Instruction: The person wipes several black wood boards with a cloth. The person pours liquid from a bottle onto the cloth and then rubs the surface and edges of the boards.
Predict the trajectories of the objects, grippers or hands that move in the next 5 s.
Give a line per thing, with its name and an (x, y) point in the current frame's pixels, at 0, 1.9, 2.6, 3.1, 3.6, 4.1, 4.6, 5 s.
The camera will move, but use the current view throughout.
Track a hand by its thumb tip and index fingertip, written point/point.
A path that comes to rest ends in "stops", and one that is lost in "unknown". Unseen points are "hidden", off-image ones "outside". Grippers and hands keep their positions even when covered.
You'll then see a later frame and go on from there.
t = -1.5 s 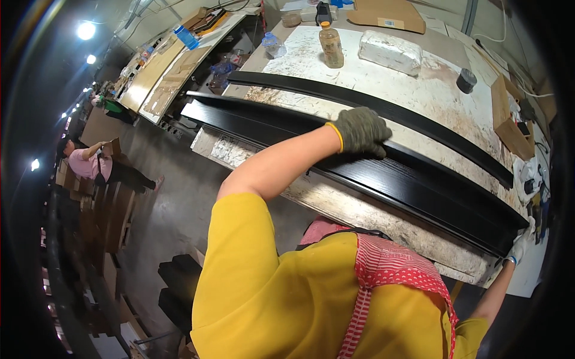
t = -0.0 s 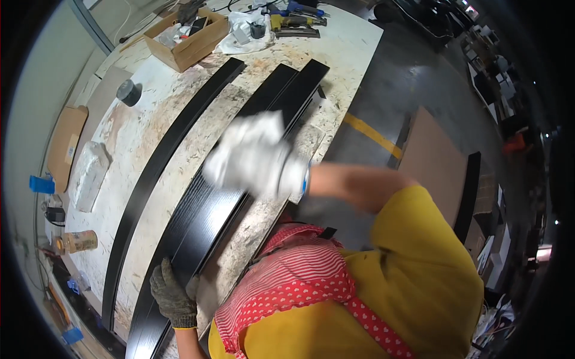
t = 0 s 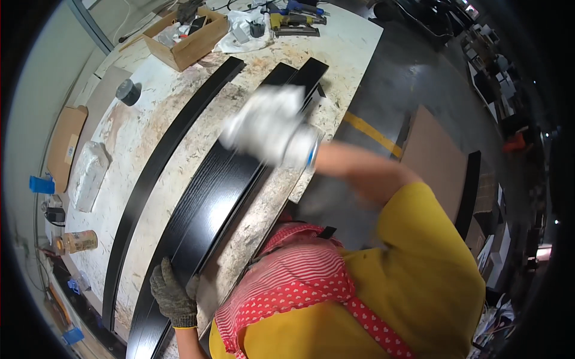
white cloth: (265, 108) (278, 92) (225, 195) (133, 323) (121, 354) (116, 292) (152, 309) (166, 306)
long black wood board: (220, 205) (219, 210) (186, 247) (190, 249) (164, 308) (175, 277) (217, 220) (233, 171)
left hand: (195, 279)/(162, 262) (197, 275)/(164, 258) (233, 212)/(210, 193) (135, 326)/(133, 328) outside (148, 305)/(134, 289) (145, 316)/(128, 299) (174, 315)/(144, 298)
right hand: (258, 111)/(264, 123) (264, 110)/(267, 107) (235, 113)/(221, 101) (240, 117)/(239, 90) (252, 120)/(243, 103) (136, 318)/(126, 297) (324, 129)/(321, 115) (329, 85)/(330, 80)

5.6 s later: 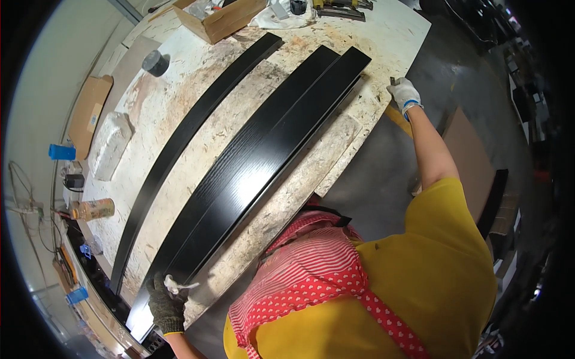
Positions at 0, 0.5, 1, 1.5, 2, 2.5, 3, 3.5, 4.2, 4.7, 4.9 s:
white cloth: (176, 286) (178, 286) (176, 280) (163, 300) (156, 313) (156, 315) (148, 328) (145, 334) (145, 335) stops
long black wood board: (256, 184) (243, 196) (251, 180) (220, 224) (205, 248) (196, 249) (172, 292) (155, 311) (143, 323) (143, 327) (142, 328)
small metal scraper blade: (393, 82) (391, 65) (387, 43) (340, 78) (266, 143) (199, 217) (221, 185) (157, 271) (134, 323) (135, 332) (132, 334)
left hand: (182, 295)/(157, 276) (185, 294)/(158, 277) (181, 290)/(154, 270) (169, 310)/(143, 293) (161, 319)/(139, 304) (161, 320)/(140, 306) (152, 334)/(131, 321) (148, 337)/(132, 327) (149, 338)/(135, 330) (151, 337)/(141, 335) (150, 336)/(140, 334)
right hand: (388, 84)/(398, 85) (293, 107)/(295, 108) (391, 48)/(391, 49) (267, 123)/(277, 123) (262, 151)/(275, 152) (208, 217)/(219, 210) (215, 191)/(229, 189) (164, 277)/(169, 274) (140, 323)/(143, 319) (141, 331)/(142, 327) (140, 331)/(141, 326)

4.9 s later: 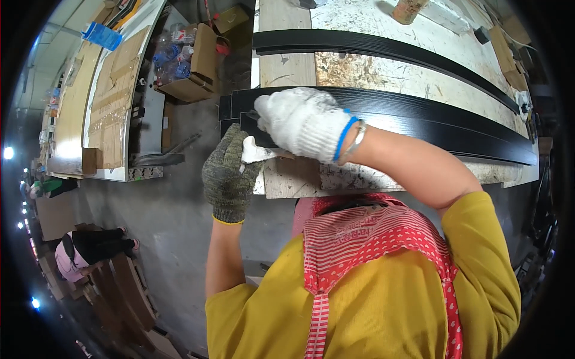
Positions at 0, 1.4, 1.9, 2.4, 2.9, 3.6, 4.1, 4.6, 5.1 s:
white cloth: (258, 152) (344, 144) (341, 76) (243, 86) (264, 100) (244, 85) (516, 154) (525, 161) (526, 162)
long black wood board: (404, 133) (444, 142) (474, 143) (424, 134) (410, 133) (475, 147) (472, 143) (476, 141) (493, 144)
small metal scraper blade: (252, 115) hidden hidden hidden hidden (522, 141) (528, 139) (531, 140) (535, 144)
left hand: (259, 154)/(243, 133) (345, 149)/(334, 106) (333, 97)/(319, 62) (239, 94)/(234, 96) (274, 109)/(270, 101) (240, 101)/(223, 91) (509, 164)/(513, 148) (521, 166)/(522, 153) (523, 165)/(524, 155)
right hand: (283, 127)/(286, 122) (507, 145)/(504, 148) (525, 146)/(526, 138) (513, 129)/(514, 122) (514, 126)/(514, 120) (524, 131)/(521, 130) (530, 131)/(526, 132) (532, 136)/(529, 137) (534, 141)/(532, 140)

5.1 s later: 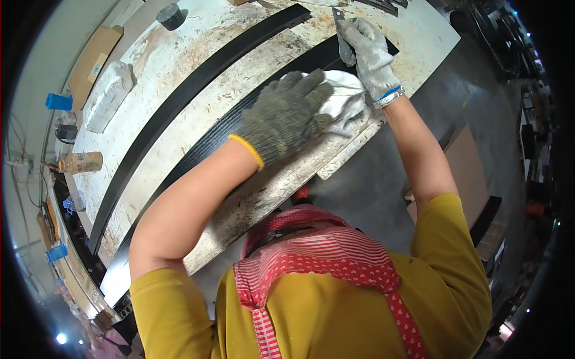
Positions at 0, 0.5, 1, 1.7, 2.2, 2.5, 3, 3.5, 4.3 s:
white cloth: (341, 101) (295, 118) (106, 267) (115, 217) (173, 198) (195, 188) (280, 93) (403, 37) (359, 53)
long black wood board: (238, 157) (220, 182) (227, 180) (234, 168) (234, 168) (258, 134) (252, 142) (244, 154) (189, 130)
small metal scraper blade: (342, 38) (358, 43) (338, 41) (258, 96) (271, 92) stops
left hand: (324, 123)/(325, 92) (293, 153)/(280, 125) (103, 256)/(93, 243) (153, 220)/(137, 211) (176, 205)/(187, 177) (201, 212)/(170, 185) (200, 212)/(173, 187) (204, 215)/(183, 178) (149, 161)/(151, 152)
right hand: (347, 29)/(342, 34) (359, 33)/(350, 23) (344, 27)/(339, 29) (267, 101)/(266, 84) (201, 224)/(183, 200) (231, 195)/(223, 181) (318, 94)/(325, 87) (417, 46)/(419, 37) (394, 84)/(388, 58)

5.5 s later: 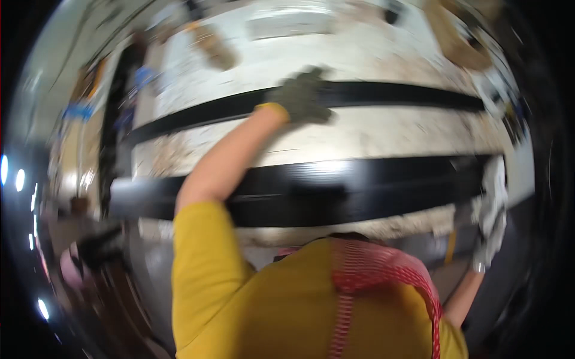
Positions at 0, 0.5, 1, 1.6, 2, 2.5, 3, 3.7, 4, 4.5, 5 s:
white cloth: (493, 184) (492, 196) (401, 205) (348, 205) (234, 177) (193, 183) (205, 178) (176, 187) (138, 181) (111, 196) (133, 221)
long black wood board: (314, 208) (352, 191) (352, 191) (290, 191) (303, 188) (282, 178) (280, 174) (273, 184) (258, 180) (263, 169) (221, 190)
left hand: (328, 117)/(328, 72) (310, 110)/(308, 75) (367, 245)/(367, 174) (351, 228)/(355, 206) (251, 220)/(246, 180) (206, 217)/(203, 184) (217, 213)/(216, 189) (198, 215)/(187, 200) (145, 197)/(145, 190) (120, 209)/(116, 203) (136, 221)/(123, 208)
right hand: (498, 217)/(496, 204) (499, 220)/(496, 208) (423, 209)/(429, 221) (450, 197)/(454, 179) (401, 207)/(404, 180) (416, 199)/(411, 166) (428, 203)/(428, 180) (386, 208)/(381, 170) (409, 198)/(400, 168) (421, 193)/(410, 164) (418, 195)/(409, 162)

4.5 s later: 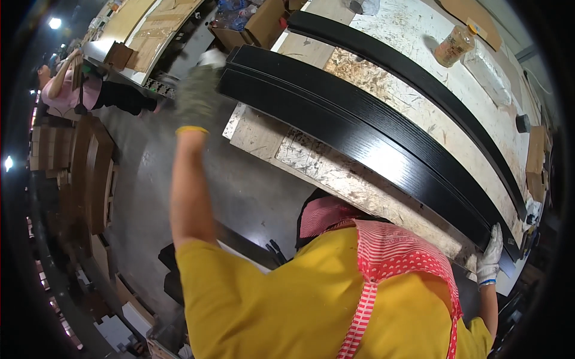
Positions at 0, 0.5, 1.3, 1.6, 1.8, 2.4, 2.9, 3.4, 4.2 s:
white cloth: (212, 61) (243, 112) (191, 95) (342, 128) (338, 128) (328, 128) (330, 106) (272, 37) (445, 114)
long black wood board: (377, 151) (379, 152) (394, 137) (390, 134) (424, 159) (468, 212) (440, 203) (408, 178) (426, 176)
left hand: (212, 85)/(211, 73) (247, 115)/(240, 86) (197, 85)/(191, 70) (333, 130)/(341, 102) (350, 124)/(368, 109) (344, 109)/(336, 88) (336, 84)/(333, 71) (271, 46)/(270, 41) (440, 99)/(442, 81)
right hand: (483, 247)/(495, 226) (481, 247)/(496, 224) (491, 241)/(495, 229) (490, 241)/(496, 229) (489, 236)/(495, 225) (484, 232)/(490, 228) (479, 214)/(491, 201) (483, 218)/(491, 201) (482, 180)/(483, 156)

